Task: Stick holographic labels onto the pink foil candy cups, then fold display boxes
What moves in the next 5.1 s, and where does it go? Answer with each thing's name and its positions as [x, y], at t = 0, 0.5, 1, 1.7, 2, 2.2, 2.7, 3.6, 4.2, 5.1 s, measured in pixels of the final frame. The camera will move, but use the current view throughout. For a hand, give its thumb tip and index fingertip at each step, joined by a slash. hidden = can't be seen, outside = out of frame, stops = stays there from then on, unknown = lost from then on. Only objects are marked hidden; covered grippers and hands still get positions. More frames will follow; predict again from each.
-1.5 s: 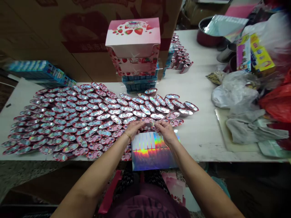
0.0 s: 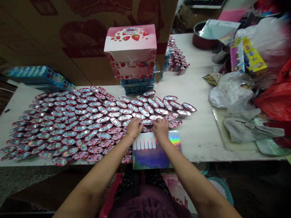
holographic label sheet: [156, 150] [158, 154] [153, 152] [136, 148] [136, 148] [136, 148] [136, 148] [136, 148] [137, 150] [127, 148]
holographic label strip: hidden hidden [157, 140] [162, 126] [162, 123] stops
left hand: [144, 123]/[144, 122] [151, 136]/[149, 136] [147, 132]/[145, 133] [158, 125]/[156, 127] [155, 121]/[154, 125] [155, 120]/[156, 125] [157, 123]/[156, 126] [158, 122]/[156, 125] [149, 138]/[149, 127] [134, 133]/[133, 134]
right hand: [154, 124]/[151, 122] [160, 138]/[157, 133] [161, 141]/[158, 142] [170, 126]/[169, 126] [169, 121]/[169, 122] [168, 121]/[168, 122] [168, 120]/[167, 122] [167, 121]/[167, 123] [166, 122]/[168, 121] [149, 142]/[147, 143]

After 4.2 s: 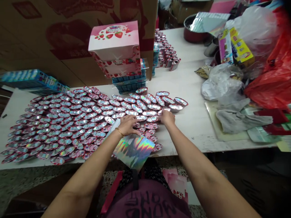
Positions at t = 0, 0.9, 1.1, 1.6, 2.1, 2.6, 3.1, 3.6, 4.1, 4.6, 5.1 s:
holographic label sheet: [130, 145] [120, 144] [112, 138] [112, 138] [112, 138] [112, 138] [113, 139] [112, 142] [113, 143] [109, 142] [109, 142]
holographic label strip: hidden [136, 140] [143, 128] [150, 125] stops
holographic label strip: hidden hidden hidden hidden hidden hidden hidden hidden [128, 133] [144, 134] [146, 132]
left hand: [141, 133]/[141, 124] [127, 130]/[127, 131] [135, 125]/[137, 124] [144, 126]/[145, 128] [149, 124]/[148, 127] [147, 125]/[146, 124] [129, 136]/[134, 129] [126, 132]/[126, 134] [125, 129]/[125, 131] [139, 134]/[141, 135] [140, 133]/[141, 132]
right hand: [158, 118]/[161, 117] [140, 137]/[139, 138] [149, 130]/[149, 132] [156, 125]/[156, 126] [156, 125]/[156, 127] [156, 125]/[156, 127] [158, 132]/[153, 126] [132, 135]/[129, 131] [130, 138]/[128, 136] [148, 136]/[148, 136] [152, 133]/[152, 132]

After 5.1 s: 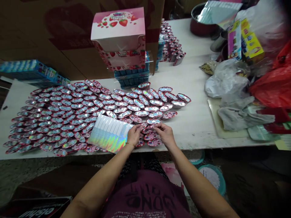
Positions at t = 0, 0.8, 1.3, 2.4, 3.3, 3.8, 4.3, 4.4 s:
holographic label sheet: [110, 134] [110, 134] [110, 134] [101, 137] [102, 134] [102, 134] [102, 140] [101, 139]
left hand: [142, 128]/[142, 126] [145, 130]/[145, 131] [142, 131]/[143, 127] [112, 123]/[110, 124] [130, 117]/[130, 112] [131, 115]/[132, 110] [109, 122]/[109, 123] [112, 122]/[110, 124]
right hand: [154, 127]/[154, 127] [155, 126]/[154, 127] [158, 132]/[153, 127] [115, 127]/[114, 127] [139, 120]/[138, 122] [142, 120]/[142, 119] [128, 121]/[124, 117] [119, 121]/[116, 116]

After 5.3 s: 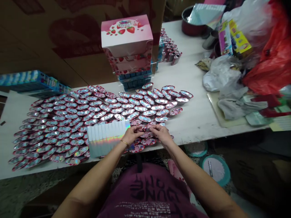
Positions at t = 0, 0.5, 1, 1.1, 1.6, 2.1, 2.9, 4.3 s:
holographic label sheet: [110, 139] [110, 139] [110, 139] [110, 139] [110, 139] [109, 141] [103, 141] [100, 144]
holographic label strip: [145, 129] [151, 128] [151, 126] [151, 126] [148, 127] [148, 127] hidden hidden
left hand: [145, 133]/[144, 127] [148, 129]/[147, 132] [147, 127]/[146, 129] [147, 128]/[144, 128] [118, 127]/[115, 120] [120, 125]/[119, 125] [132, 121]/[135, 121] unknown
right hand: [150, 128]/[150, 129] [156, 125]/[156, 126] [154, 123]/[154, 124] [155, 123]/[154, 124] [152, 133]/[145, 130] [128, 126]/[125, 123] [143, 125]/[143, 127] [121, 137]/[123, 138]

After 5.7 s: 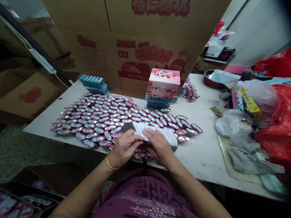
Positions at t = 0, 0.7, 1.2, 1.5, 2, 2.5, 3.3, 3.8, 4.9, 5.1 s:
holographic label sheet: [149, 136] [163, 166] [175, 167] [190, 179] [169, 147] [160, 145] [151, 144] [151, 144] [153, 145] [155, 146]
holographic label strip: hidden hidden hidden hidden hidden [142, 147] [107, 144] stops
left hand: [140, 142]/[144, 137] [157, 150]/[157, 150] [155, 155]/[157, 155] [169, 172]/[171, 175] [148, 140]/[148, 144] [139, 140]/[141, 143] [104, 144]/[106, 144] [102, 143]/[102, 143] [134, 142]/[131, 140] [136, 145]/[134, 141]
right hand: [149, 147]/[146, 135] [175, 158]/[171, 159] [192, 167]/[199, 169] [204, 169]/[212, 171] [152, 137]/[148, 134] [144, 144]/[143, 144] [109, 144]/[112, 147] [108, 143]/[109, 146] [141, 140]/[138, 135] [139, 141]/[135, 137]

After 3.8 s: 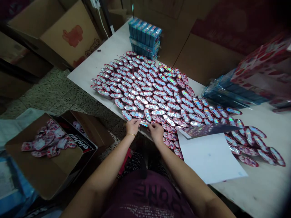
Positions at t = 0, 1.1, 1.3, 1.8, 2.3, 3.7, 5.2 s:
holographic label sheet: [211, 153] [215, 156] [216, 157] [224, 157] [220, 154] [224, 158] [232, 163]
holographic label strip: hidden hidden hidden [191, 135] [163, 123] hidden hidden
left hand: [141, 120]/[141, 121] [181, 137]/[176, 131] [179, 139]/[178, 133] [181, 137]/[180, 133] [159, 122]/[157, 122] [183, 139]/[182, 133] [159, 127]/[161, 129]
right hand: [149, 124]/[148, 128] [191, 137]/[188, 130] [185, 136]/[181, 130] [198, 134]/[195, 135] [170, 122]/[168, 123] [189, 135]/[185, 130] [176, 132]/[174, 133]

